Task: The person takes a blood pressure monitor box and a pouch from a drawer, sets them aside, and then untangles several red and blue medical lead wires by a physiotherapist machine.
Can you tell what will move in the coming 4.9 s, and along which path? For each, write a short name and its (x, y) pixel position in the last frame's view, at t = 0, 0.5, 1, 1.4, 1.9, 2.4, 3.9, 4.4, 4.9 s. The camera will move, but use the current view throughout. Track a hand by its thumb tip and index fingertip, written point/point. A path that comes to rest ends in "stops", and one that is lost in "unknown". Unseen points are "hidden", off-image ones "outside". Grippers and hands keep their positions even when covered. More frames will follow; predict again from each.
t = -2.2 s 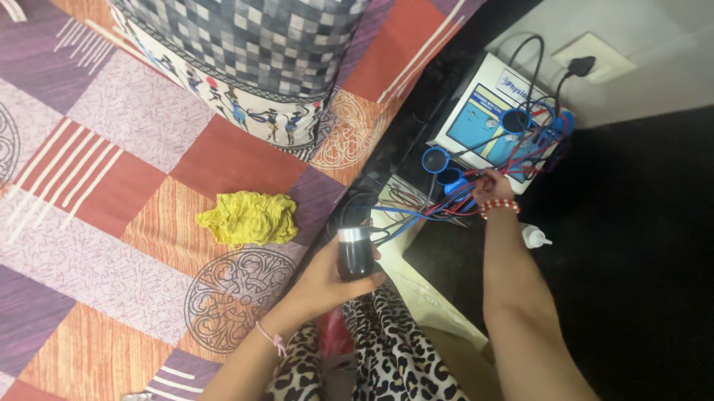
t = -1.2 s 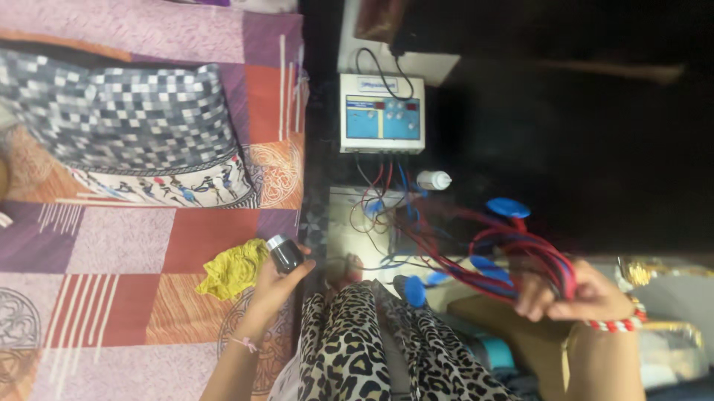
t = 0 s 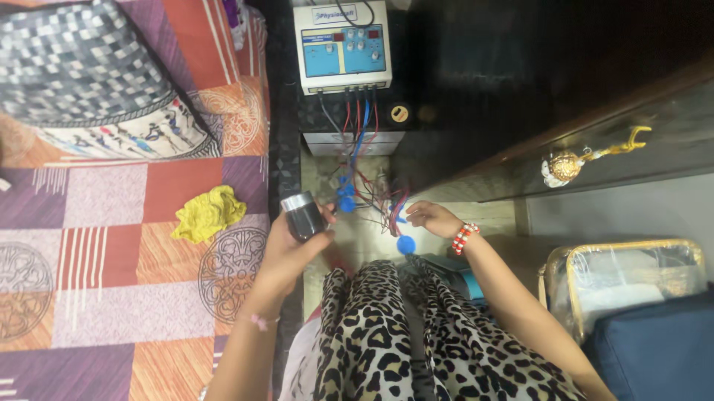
black ultrasound probe with grey cable: (302, 216) outside outside (260, 266) (320, 263) (357, 286) (297, 201) (276, 139) (258, 128)
bunch of red and blue lead wires with electrode pads: (377, 206) (360, 190) stops
left hand: (332, 237)/(322, 210) outside outside (276, 272)/(275, 253) (324, 214)/(339, 207) (345, 305)/(349, 312) (271, 156)/(292, 163) (218, 129)/(242, 163) (218, 163)/(236, 145)
right hand: (415, 222)/(408, 213) (343, 242)/(342, 243) (349, 232)/(346, 226) (378, 207)/(373, 211) (309, 329)/(311, 318) (346, 206)/(342, 209) (325, 203)/(307, 204) (331, 154)/(329, 152) (298, 119)/(297, 108)

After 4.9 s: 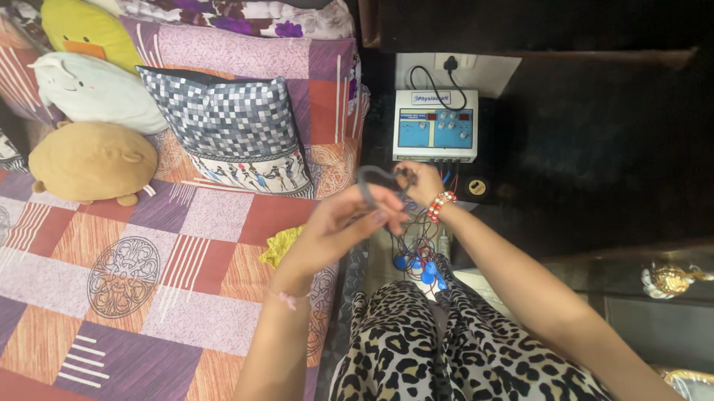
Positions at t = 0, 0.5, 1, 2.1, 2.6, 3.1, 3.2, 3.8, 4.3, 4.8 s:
black ultrasound probe with grey cable: (377, 187) (387, 220) (413, 234) (371, 179) (364, 195) (419, 188) (427, 196) (410, 167) (406, 174) (418, 155)
bunch of red and blue lead wires with electrode pads: (418, 247) (418, 247) (418, 247) (418, 247) (411, 225) (410, 184) (412, 184) (414, 190) (404, 170) (408, 189)
left hand: (378, 218)/(391, 207) (311, 239)/(324, 240) (411, 240)/(414, 235) (381, 183)/(377, 169) (366, 175)/(373, 177) (417, 192)/(417, 189) (422, 195)/(420, 192) (421, 164)/(427, 170) (419, 167)/(412, 160) (410, 231)/(397, 207)
right hand: (396, 180)/(397, 171) (429, 194)/(425, 188) (424, 230)/(411, 221) (367, 164)/(356, 153) (404, 184)/(401, 184) (410, 154)/(407, 153) (411, 159)/(410, 157) (427, 192)/(424, 172) (415, 189)/(408, 184) (426, 145)/(423, 152)

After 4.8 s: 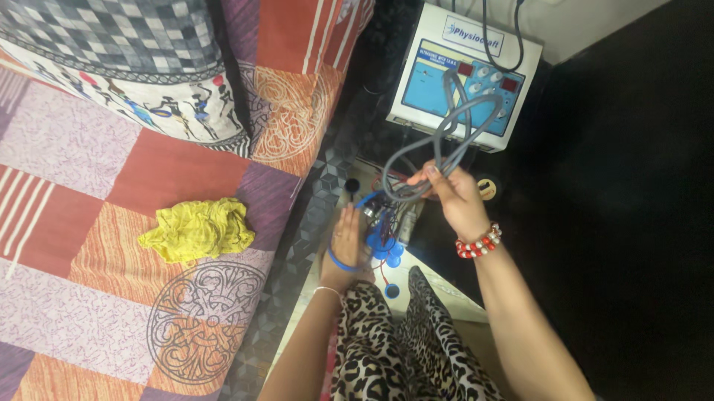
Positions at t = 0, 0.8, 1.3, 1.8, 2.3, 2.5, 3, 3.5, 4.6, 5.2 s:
black ultrasound probe with grey cable: (415, 178) (417, 194) (385, 217) (361, 237) (357, 251) (366, 258) (404, 217) (413, 187) (399, 178) (381, 177)
left hand: (365, 247)/(357, 214) (407, 215)/(405, 202) (377, 192)/(367, 185) (332, 161)/(346, 175) (331, 171)/(354, 169) (383, 189)/(399, 191) (406, 220)/(402, 210) (423, 193)/(416, 190) (386, 197)/(381, 191) (376, 169)/(391, 153)
right hand: (434, 168)/(424, 174) (450, 175)/(439, 188) (455, 195)/(444, 201) (475, 219)/(472, 201) (436, 277)/(437, 260) (451, 285)/(446, 272) (532, 216)/(546, 176) (565, 53)/(566, 40) (466, 87)/(459, 93) (380, 201)/(376, 176)

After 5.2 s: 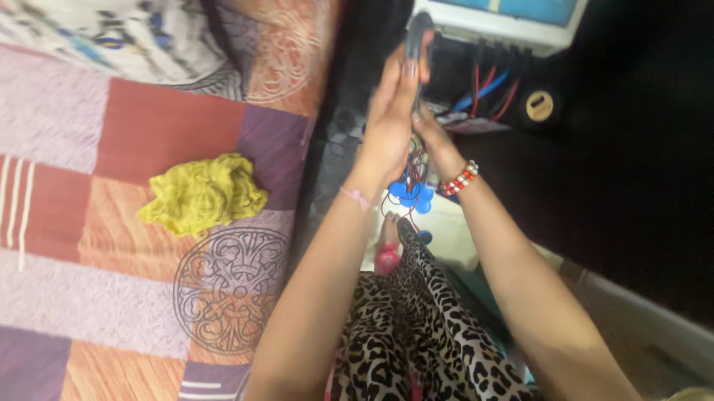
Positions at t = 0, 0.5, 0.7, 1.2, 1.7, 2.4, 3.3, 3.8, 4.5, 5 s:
black ultrasound probe with grey cable: (415, 89) (448, 132) (445, 108) (453, 1) (432, 34) (431, 91) (430, 88) (430, 74) (428, 85) (428, 85)
bunch of red and blue lead wires with electrode pads: (413, 184) (413, 184) (413, 184) (413, 184) (413, 184) (413, 184) (413, 184) (413, 184) (413, 184) (445, 155)
left hand: (412, 70)/(429, 47) (463, 59)/(451, 25) (460, 86)/(453, 55) (439, 70)/(447, 58) (446, 104)/(447, 82) (446, 71)/(441, 70) (447, 84)/(435, 63) (431, 109)/(421, 84) (393, 222)/(379, 187) (472, 136)/(484, 104)
right hand: (414, 122)/(406, 95) (468, 69)/(469, 67) (463, 33)/(477, 25) outside (429, 49)/(473, 8) (458, 5)/outside (471, 10)/outside (467, 41)/(490, 2) (494, 72)/(533, 81) (469, 139)/(475, 138)

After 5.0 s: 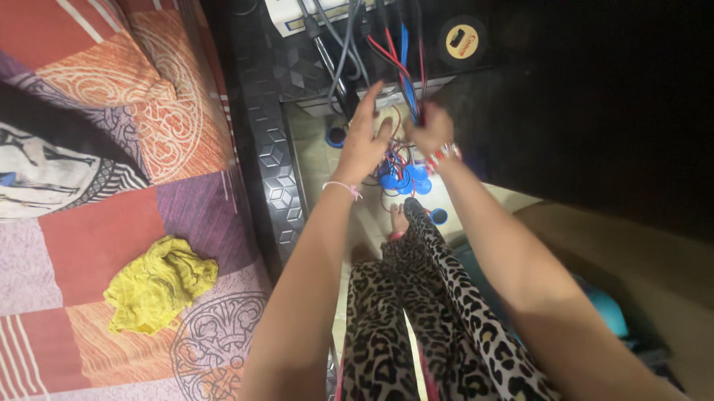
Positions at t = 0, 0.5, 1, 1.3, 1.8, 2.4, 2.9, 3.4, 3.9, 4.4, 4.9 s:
bunch of red and blue lead wires with electrode pads: (404, 145) (403, 217) outside outside hidden hidden hidden hidden hidden hidden outside
left hand: (388, 124)/(379, 87) (411, 205)/(405, 193) (413, 306)/(415, 297) (442, 383)/(449, 382) outside outside outside outside outside (400, 366)/(426, 356) (428, 347)/(427, 317)
right hand: (405, 122)/(413, 116) (393, 266)/(383, 251) (441, 227)/(413, 225) (445, 299)/(412, 264) (431, 384)/(421, 359) outside outside outside outside outside (447, 316)/(437, 300)

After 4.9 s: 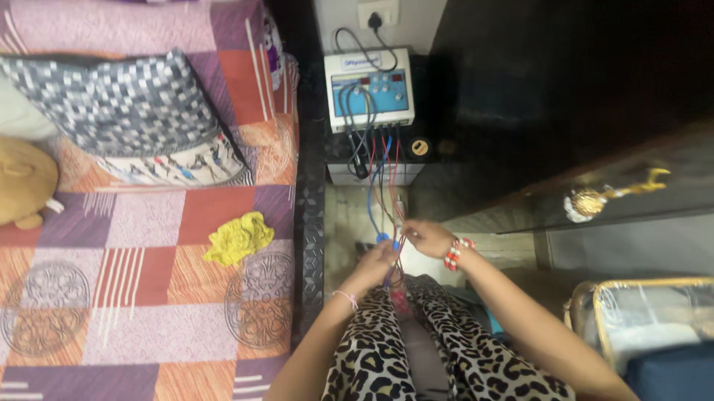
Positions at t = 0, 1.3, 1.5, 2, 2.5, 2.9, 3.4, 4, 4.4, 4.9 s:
bunch of red and blue lead wires with electrode pads: (392, 239) (352, 222) (355, 224) (363, 233) (379, 229) (383, 218) (384, 230) (403, 237) (414, 251) (410, 243)
left hand: (396, 254)/(397, 247) (348, 230)/(349, 224) (346, 237)/(347, 229) (382, 242)/(388, 240) (375, 213)/(389, 197) (387, 214)/(402, 217) (321, 173)/(346, 169) (386, 191)/(399, 189) (427, 209)/(437, 182) (384, 183)/(395, 169)
right hand: (408, 235)/(403, 232) (378, 275)/(370, 275) (378, 258)/(373, 256) (396, 206)/(376, 204) (395, 229)/(393, 236) (422, 169)/(401, 156) (418, 242)/(414, 230) (444, 253)/(438, 240) (431, 247)/(426, 239) (445, 239)/(430, 228)

